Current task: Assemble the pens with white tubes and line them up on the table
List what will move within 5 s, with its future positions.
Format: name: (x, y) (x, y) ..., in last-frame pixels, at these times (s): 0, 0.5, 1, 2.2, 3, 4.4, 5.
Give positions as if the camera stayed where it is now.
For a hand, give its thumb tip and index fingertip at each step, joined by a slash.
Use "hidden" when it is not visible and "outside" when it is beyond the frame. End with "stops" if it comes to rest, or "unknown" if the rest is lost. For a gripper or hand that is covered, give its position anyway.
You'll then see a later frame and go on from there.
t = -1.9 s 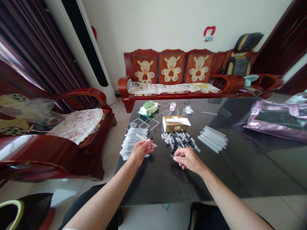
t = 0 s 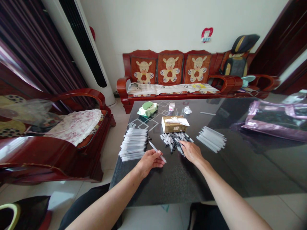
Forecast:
small black pen end plug: hidden hidden hidden (173, 148) (171, 150) (167, 155) (167, 154)
right hand: (183, 146)/(179, 142) (183, 147)/(179, 144) (183, 147)/(180, 145) (174, 148)/(172, 149) (173, 152)/(171, 151) (169, 157)/(168, 154) (168, 155)/(168, 153)

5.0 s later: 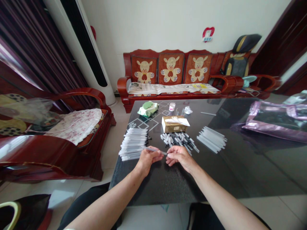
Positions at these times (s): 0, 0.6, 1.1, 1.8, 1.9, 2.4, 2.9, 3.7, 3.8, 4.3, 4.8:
right hand: (169, 155)/(168, 153) (169, 151)/(167, 156) (168, 153)/(167, 158) (169, 151)/(167, 157) (169, 152)/(167, 156) (169, 152)/(167, 157) (169, 151)/(167, 157) (168, 155)/(167, 158) (168, 154)/(167, 158) (168, 154)/(167, 159) (166, 156)/(166, 161)

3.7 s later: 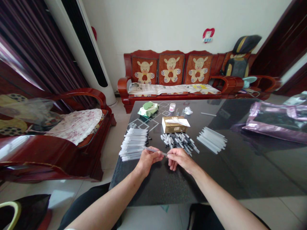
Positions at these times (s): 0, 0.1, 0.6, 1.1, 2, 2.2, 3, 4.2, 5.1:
white pen tube: (156, 151) (156, 151) (156, 151) (156, 152) (156, 152) (156, 152) (159, 155) (160, 156) (163, 160)
small black pen end plug: (167, 155) (167, 155) (167, 155) (166, 157) (167, 158) (167, 160) (168, 164) (167, 169) (165, 178)
left hand: (161, 152)/(159, 151) (161, 152)/(159, 151) (161, 152)/(159, 152) (162, 153)/(159, 152) (162, 153)/(160, 153) (163, 154)/(160, 152) (154, 145)/(157, 147) (163, 153)/(164, 155) (166, 157)/(167, 156)
right hand: (168, 155)/(167, 158) (168, 154)/(167, 159) (168, 155)/(167, 159) (167, 156)/(166, 162) (168, 157)/(167, 162) (167, 159)/(168, 163) (167, 164)/(168, 168) (183, 148)/(182, 147) (187, 148)/(186, 149)

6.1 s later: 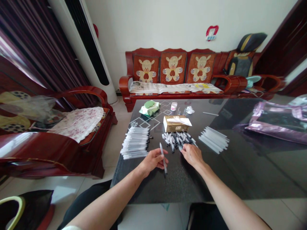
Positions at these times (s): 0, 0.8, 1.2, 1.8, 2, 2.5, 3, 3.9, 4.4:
white pen tube: (163, 158) (164, 160) (162, 152) (179, 140) (178, 140) (170, 145) (167, 148) (164, 151) (164, 151)
small clear pen tip: hidden hidden hidden hidden (164, 141) (159, 144) (157, 144) (154, 146) (154, 146)
left hand: (166, 155)/(167, 154) (168, 157)/(168, 156) (166, 152)/(164, 154) (164, 139)/(166, 136) (164, 142)/(164, 140) (158, 145)/(158, 145) (156, 144)/(157, 143) stops
right hand: (182, 150)/(184, 152) (181, 146)/(181, 149) (165, 161)/(164, 163) (180, 146)/(179, 147) (179, 146)/(178, 147) (177, 148)/(175, 153) (177, 151)/(175, 155) (172, 154)/(170, 158) (171, 155)/(167, 157)

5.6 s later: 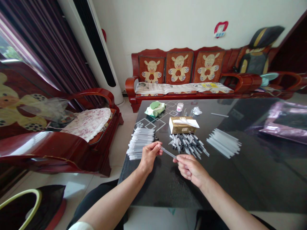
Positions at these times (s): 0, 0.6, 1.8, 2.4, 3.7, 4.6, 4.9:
left hand: (161, 145)/(163, 144) (163, 146)/(162, 149) (165, 148)/(164, 150) (166, 148)/(167, 150) (165, 149)/(165, 153) (166, 150)/(166, 155) (162, 146)/(168, 150)
right hand: (178, 157)/(176, 161) (179, 157)/(176, 162) (177, 156)/(177, 165) (179, 157)/(179, 166) (175, 161)/(176, 167) (176, 161)/(179, 171) (175, 160)/(178, 169)

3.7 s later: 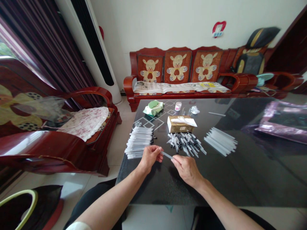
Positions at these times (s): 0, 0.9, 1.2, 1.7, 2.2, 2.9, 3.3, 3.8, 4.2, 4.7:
white pen tube: (168, 156) (169, 157) (167, 155) (167, 158) (167, 157) (154, 154) (143, 156) (142, 154) stops
left hand: (163, 147)/(163, 151) (164, 148)/(164, 153) (160, 144)/(166, 149) (160, 146)/(164, 152) (160, 146)/(165, 151) (150, 154)/(152, 155) (135, 157)/(140, 156) (137, 156)/(141, 155) stops

